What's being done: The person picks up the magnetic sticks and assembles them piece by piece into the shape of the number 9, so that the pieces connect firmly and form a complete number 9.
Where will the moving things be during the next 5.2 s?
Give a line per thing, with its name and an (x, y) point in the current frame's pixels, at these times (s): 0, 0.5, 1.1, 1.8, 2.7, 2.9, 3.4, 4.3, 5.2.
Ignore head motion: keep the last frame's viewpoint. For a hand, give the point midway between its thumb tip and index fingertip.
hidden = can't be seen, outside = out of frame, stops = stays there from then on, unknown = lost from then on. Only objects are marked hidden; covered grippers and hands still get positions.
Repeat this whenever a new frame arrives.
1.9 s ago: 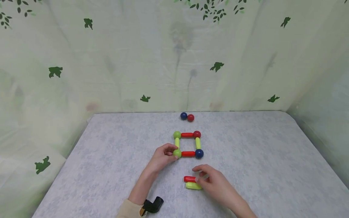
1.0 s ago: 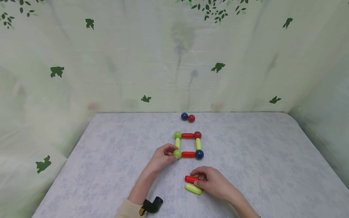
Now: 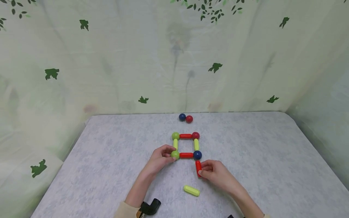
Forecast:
red magnetic ball: (189, 119) (189, 119) (189, 119) (189, 119) (185, 119) (185, 120) (188, 121) (196, 134) (198, 168)
right hand: (194, 170) (195, 167) (199, 162) (196, 132) (180, 119) (180, 120) (184, 122) (190, 135) (191, 168)

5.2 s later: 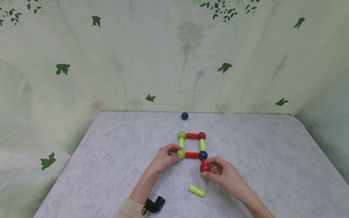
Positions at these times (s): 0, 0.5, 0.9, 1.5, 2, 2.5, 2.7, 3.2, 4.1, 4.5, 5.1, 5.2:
red magnetic ball: (205, 168) (207, 180) stops
yellow-green magnetic stick: (197, 191) (197, 191) (197, 191) (197, 191) (197, 191) (197, 191) (197, 191) (197, 191) (194, 189) (188, 181) (194, 178) (194, 178)
left hand: (176, 153) (176, 153) (176, 153) (176, 153) (176, 152) (176, 151) (175, 148) (191, 175) (188, 189) (182, 181) (187, 176) (188, 176)
right hand: (198, 168) (200, 179) stops

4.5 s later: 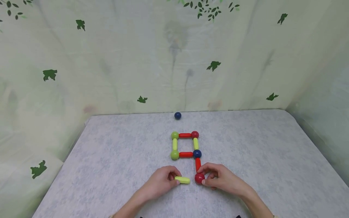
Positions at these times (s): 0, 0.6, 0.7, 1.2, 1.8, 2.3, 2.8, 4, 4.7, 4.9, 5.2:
blue magnetic ball: (178, 116) (178, 116) (178, 116) (178, 116) (178, 116) (178, 116) (178, 116) (174, 119) (167, 121) (165, 123) (162, 134)
left hand: (175, 180) (181, 176) (181, 176) (181, 176) (176, 161) (166, 137) (166, 122) (173, 119) (165, 120) (163, 123) (160, 135)

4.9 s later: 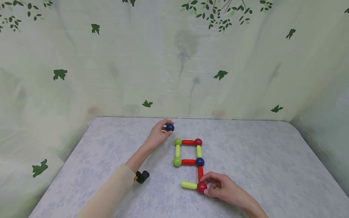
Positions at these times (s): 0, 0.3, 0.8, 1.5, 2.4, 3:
blue magnetic ball: (170, 128) (167, 139) (167, 163) (176, 182) stops
left hand: (168, 128) (165, 139) (164, 161) (172, 183) stops

